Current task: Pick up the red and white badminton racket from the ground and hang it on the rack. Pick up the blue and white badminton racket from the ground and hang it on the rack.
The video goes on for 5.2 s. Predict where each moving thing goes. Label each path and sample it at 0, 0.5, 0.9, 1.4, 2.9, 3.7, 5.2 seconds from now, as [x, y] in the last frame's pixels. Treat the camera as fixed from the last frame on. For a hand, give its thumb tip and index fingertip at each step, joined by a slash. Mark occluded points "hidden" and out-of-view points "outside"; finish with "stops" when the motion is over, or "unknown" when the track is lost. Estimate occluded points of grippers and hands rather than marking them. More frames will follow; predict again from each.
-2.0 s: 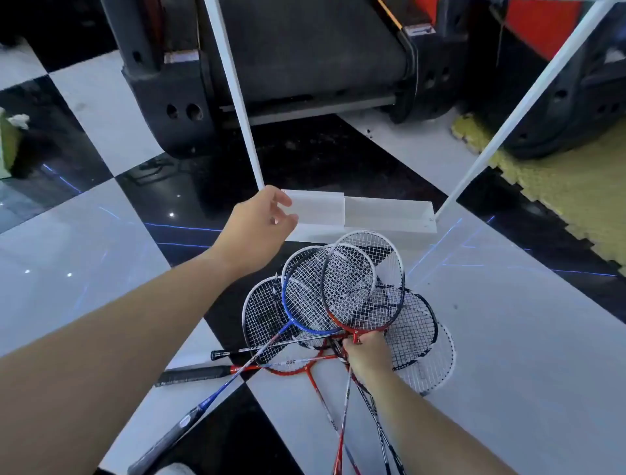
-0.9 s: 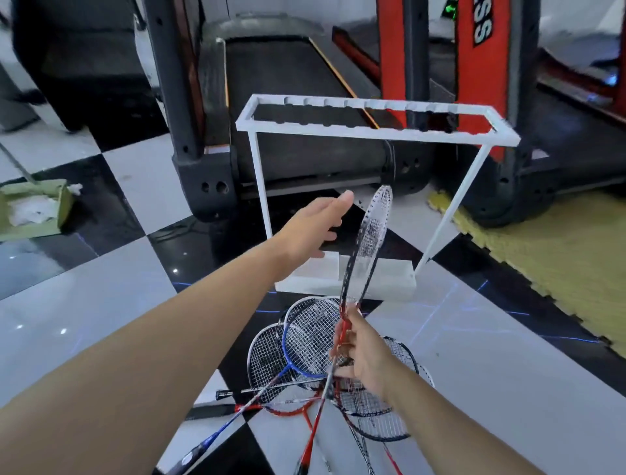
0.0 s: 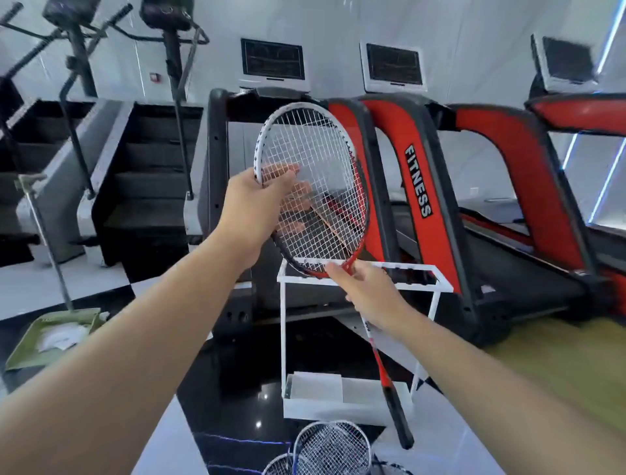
red and white badminton racket: [315, 196] [259, 37] [280, 69] [315, 190] [316, 243] stops
blue and white badminton racket: [332, 454] [332, 454] [332, 454] [332, 454] [332, 454] [330, 470] [341, 362]
left hand: [292, 174]/[301, 175] [220, 30]/[235, 29] [257, 75]/[265, 61] [305, 180]/[315, 184] [297, 336]/[298, 342] [281, 423]/[284, 427] [328, 340]/[323, 331]
right hand: [327, 260]/[342, 288] [312, 142]/[332, 171] [309, 152]/[323, 172] [312, 221]/[314, 223] [324, 374]/[318, 371] outside [385, 364]/[378, 355]

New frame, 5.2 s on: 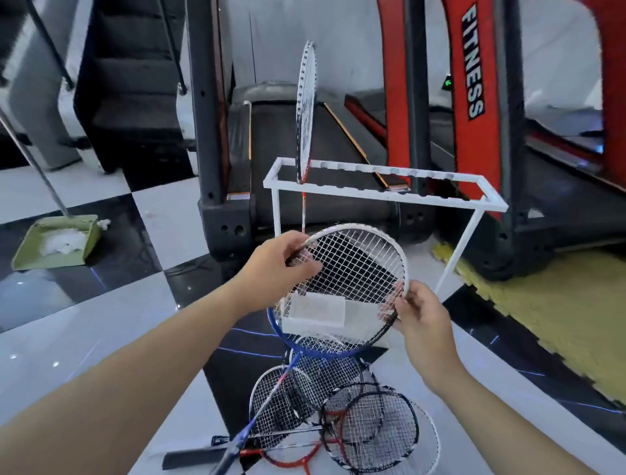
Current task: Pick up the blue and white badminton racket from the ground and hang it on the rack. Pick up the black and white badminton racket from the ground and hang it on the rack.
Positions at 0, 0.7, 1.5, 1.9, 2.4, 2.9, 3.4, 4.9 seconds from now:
blue and white badminton racket: [337, 292] [387, 12] hidden outside [330, 100] [326, 131] [324, 136] [322, 138]
left hand: [321, 264]/[316, 252] outside unknown
right hand: [397, 298]/[389, 286] [429, 135]/[404, 130] outside outside [325, 56]/[327, 59] [325, 87]/[327, 88] [324, 91]/[313, 91] [380, 405]/[373, 397]

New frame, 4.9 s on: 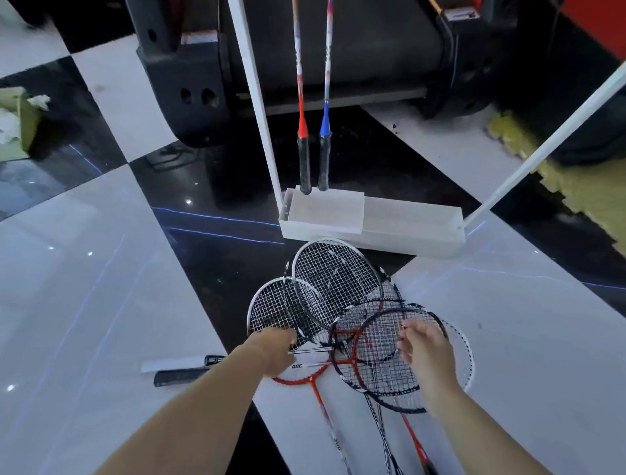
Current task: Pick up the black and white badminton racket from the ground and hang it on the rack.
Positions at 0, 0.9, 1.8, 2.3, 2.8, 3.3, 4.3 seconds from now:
black and white badminton racket: [386, 348] [400, 270] [399, 46] hidden hidden outside outside
left hand: [293, 355]/[293, 341] [291, 299]/[283, 313] unknown
right hand: [408, 334]/[400, 324] [472, 299]/[449, 299] unknown

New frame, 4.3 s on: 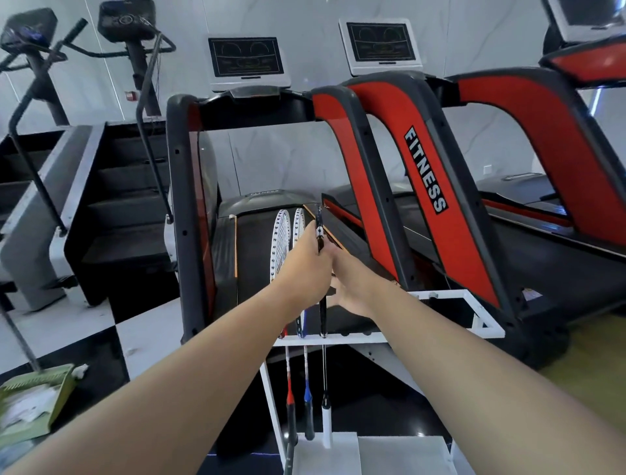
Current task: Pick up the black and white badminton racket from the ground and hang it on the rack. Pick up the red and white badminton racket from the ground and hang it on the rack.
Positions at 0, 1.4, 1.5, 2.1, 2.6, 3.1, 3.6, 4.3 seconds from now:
left hand: [326, 238]/[319, 220] [314, 311]/[319, 301] [317, 356]/[325, 355] outside outside outside outside [333, 434]/[329, 426]
right hand: [318, 234]/[313, 239] [364, 307]/[352, 302] [375, 335]/[362, 333] outside outside outside outside [421, 364]/[408, 376]

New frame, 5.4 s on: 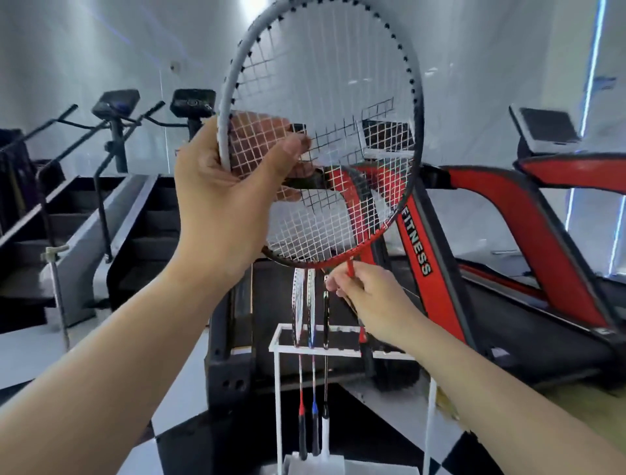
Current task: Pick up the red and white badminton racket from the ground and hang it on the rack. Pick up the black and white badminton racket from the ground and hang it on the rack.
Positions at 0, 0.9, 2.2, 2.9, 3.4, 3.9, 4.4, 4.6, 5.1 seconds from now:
red and white badminton racket: [325, 142] [343, 234] [344, 304] [342, 313] stops
left hand: [292, 139]/[280, 141] [333, 230]/[343, 239] [344, 307]/[342, 311] [335, 306]/[335, 288] [316, 399]/[325, 396] outside outside outside outside
right hand: [337, 273]/[326, 289] [344, 269]/[348, 269] [341, 314]/[333, 314] [351, 320]/[346, 321] [396, 405]/[389, 407] outside outside outside outside

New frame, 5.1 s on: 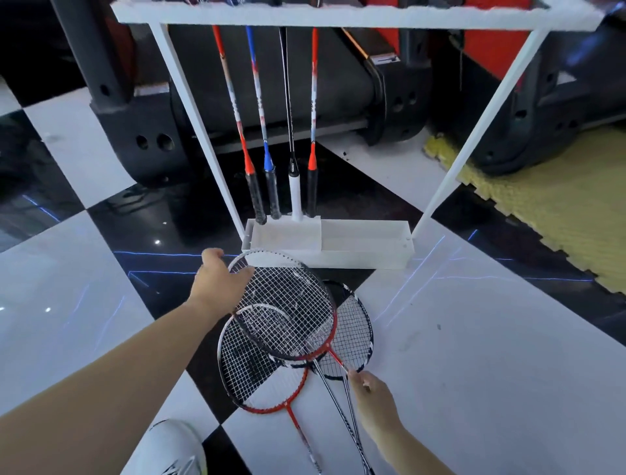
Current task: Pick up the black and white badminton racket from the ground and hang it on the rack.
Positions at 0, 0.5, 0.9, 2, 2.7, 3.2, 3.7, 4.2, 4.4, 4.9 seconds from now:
red and white badminton racket: [284, 307] [274, 235] [265, 101] hidden hidden outside outside outside outside outside
left hand: [250, 266]/[219, 253] [222, 172]/[223, 178] outside unknown
right hand: [352, 368]/[349, 384] [353, 316]/[352, 343] [361, 230]/[343, 271] unknown

